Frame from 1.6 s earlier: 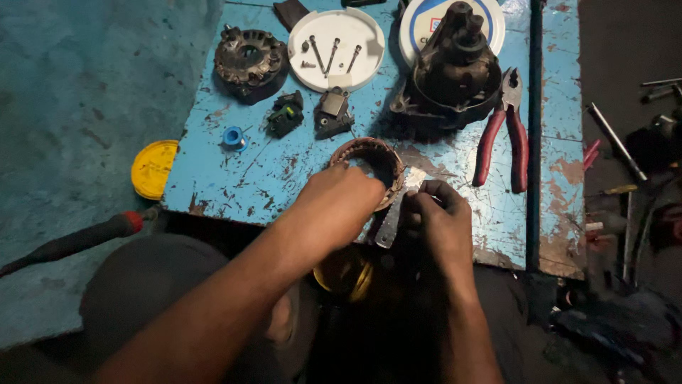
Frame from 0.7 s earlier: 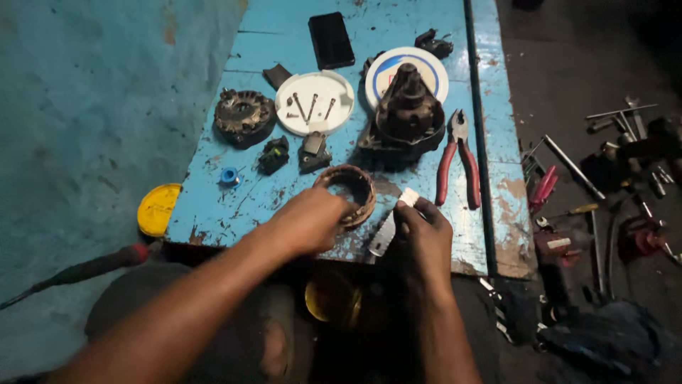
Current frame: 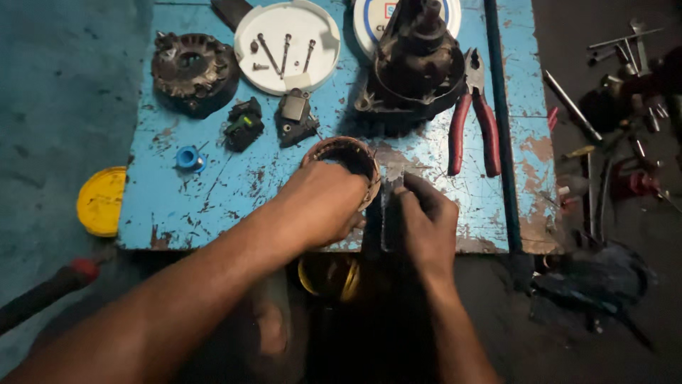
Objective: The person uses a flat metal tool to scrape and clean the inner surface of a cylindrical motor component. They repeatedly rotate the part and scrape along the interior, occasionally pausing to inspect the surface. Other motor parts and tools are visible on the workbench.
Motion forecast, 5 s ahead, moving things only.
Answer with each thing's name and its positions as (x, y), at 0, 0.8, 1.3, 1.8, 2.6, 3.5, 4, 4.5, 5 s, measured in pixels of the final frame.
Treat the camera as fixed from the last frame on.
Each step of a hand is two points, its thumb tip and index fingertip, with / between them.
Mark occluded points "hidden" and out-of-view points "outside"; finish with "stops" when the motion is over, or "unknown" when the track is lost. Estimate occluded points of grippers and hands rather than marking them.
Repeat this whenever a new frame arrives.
flat metal scraper blade: (392, 207) (388, 194) (384, 211) (384, 215) (386, 210) (381, 209) (385, 190) (379, 215) (382, 190)
left hand: (358, 223)/(342, 210) (356, 225)/(339, 214) (352, 225)/(340, 210) (344, 221)/(340, 208) (361, 219)/(350, 195) (351, 222)/(337, 209) (350, 223)/(340, 208) (355, 240)/(340, 210) (348, 209)/(345, 205)
right hand: (404, 192)/(405, 180) (390, 188)/(397, 172) (391, 203)/(394, 188) (388, 203)/(396, 186) (390, 205)/(396, 189) (386, 192)/(394, 180) (388, 188)/(395, 177) (387, 201)/(395, 185) (385, 190)/(391, 178)

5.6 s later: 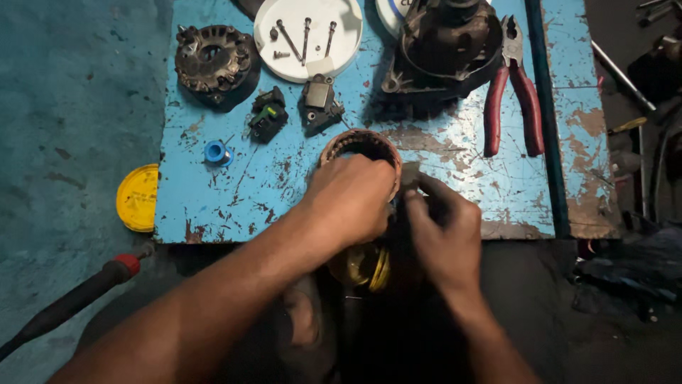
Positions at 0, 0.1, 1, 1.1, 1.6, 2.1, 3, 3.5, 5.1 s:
flat metal scraper blade: (405, 202) (403, 200) (407, 180) (405, 211) (415, 199) (406, 180) (429, 183) (420, 181) hidden
left hand: (373, 206)/(376, 195) (382, 206)/(375, 198) (373, 217)/(375, 204) (367, 213)/(367, 199) (367, 229)/(367, 197) (371, 200)/(372, 195) (383, 207)/(370, 190) (384, 207)/(362, 185) (415, 120)/(395, 88)
right hand: (414, 199)/(417, 183) (411, 194)/(416, 177) (412, 184)/(419, 170) (410, 189)/(417, 170) (420, 193)/(429, 174) (409, 172)/(412, 153) (444, 174)/(443, 179) (424, 172)/(429, 165) (440, 111)/(452, 96)

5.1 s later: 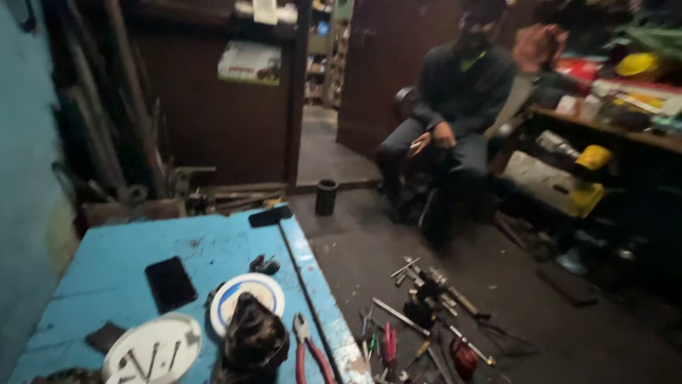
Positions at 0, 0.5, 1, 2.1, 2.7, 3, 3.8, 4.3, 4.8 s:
left hand: outside/(250, 365) outside/(240, 351) outside/(254, 350) outside outside outside outside outside outside
right hand: (299, 368)/(308, 352) outside outside outside outside outside outside outside outside

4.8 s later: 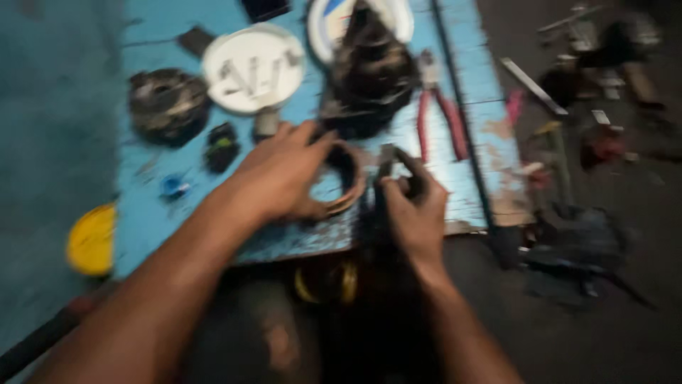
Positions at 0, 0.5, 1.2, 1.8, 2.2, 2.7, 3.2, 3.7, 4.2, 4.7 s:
copper-wound stator ring: (328, 177) (339, 168) (327, 170) (322, 167) (320, 170) (319, 171) (321, 173) (320, 176) (319, 172) (317, 167)
flat metal scraper blade: (384, 183) (395, 156) (375, 169) (362, 170) (360, 178) (359, 167) (359, 188) (361, 190) (358, 176) (358, 168)
left hand: (317, 214)/(327, 133) (348, 205)/(331, 126) (347, 212)/(320, 123) (344, 197)/(329, 134) (338, 204)/(339, 134) (335, 202)/(339, 143) (341, 213)/(318, 129) (332, 214)/(325, 140) (325, 219)/(335, 132) (333, 208)/(337, 136)
right hand: (386, 183)/(394, 156) (397, 177)/(397, 159) (379, 183)/(387, 155) (357, 212)/(373, 164) (357, 215)/(369, 172) (356, 213)/(369, 163) (356, 212)/(367, 166) (357, 212)/(362, 165) (358, 212)/(366, 167) (361, 207)/(365, 163)

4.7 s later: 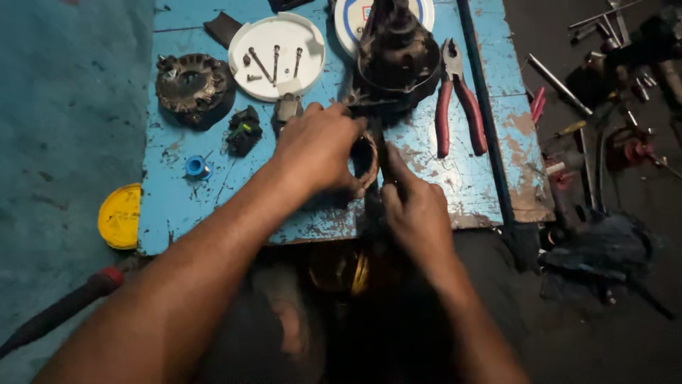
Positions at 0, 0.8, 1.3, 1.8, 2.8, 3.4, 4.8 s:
flat metal scraper blade: (384, 163) (410, 167) (379, 154) (407, 173) (387, 179) (383, 173) (436, 174)
left hand: (358, 202)/(364, 131) (351, 204)/(370, 125) (357, 196)/(356, 141) (359, 206)/(365, 132) (361, 204)/(361, 133) (352, 203)/(369, 133) (359, 181)/(373, 132)
right hand: (386, 202)/(391, 158) (410, 200)/(412, 169) (379, 194)/(388, 155) (398, 203)/(407, 168) (387, 213)/(395, 172) (381, 199)/(383, 157) (434, 203)/(448, 173)

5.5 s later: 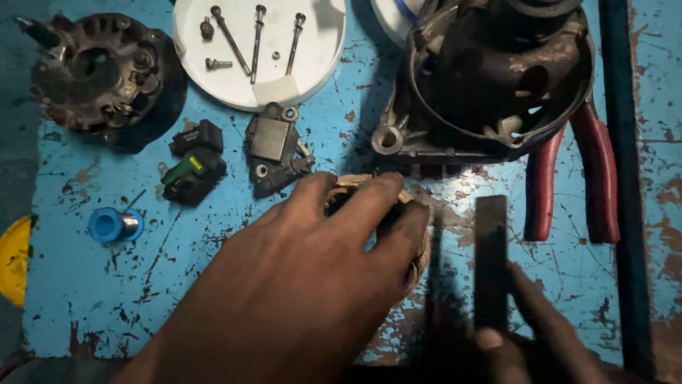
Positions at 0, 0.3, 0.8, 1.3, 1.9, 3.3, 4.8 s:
copper-wound stator ring: (364, 239) (367, 246) (367, 292) (347, 304) (344, 299) (358, 298) (369, 297)
flat metal scraper blade: (490, 272) (478, 264) (469, 272) (444, 309) (379, 327) (377, 335) (394, 327)
left hand: (398, 307)/(413, 211) (370, 293)/(417, 206) (322, 342)/(424, 240) (326, 348)/(408, 277) (306, 337)/(403, 279) (333, 313)/(420, 264) (350, 338)/(410, 252)
right hand: (492, 320)/(519, 270) (480, 320)/(491, 272) (448, 292)/(441, 292) (454, 303)/(451, 303) (396, 319)/(390, 325) (410, 312)/(393, 323) (432, 303)/(427, 292)

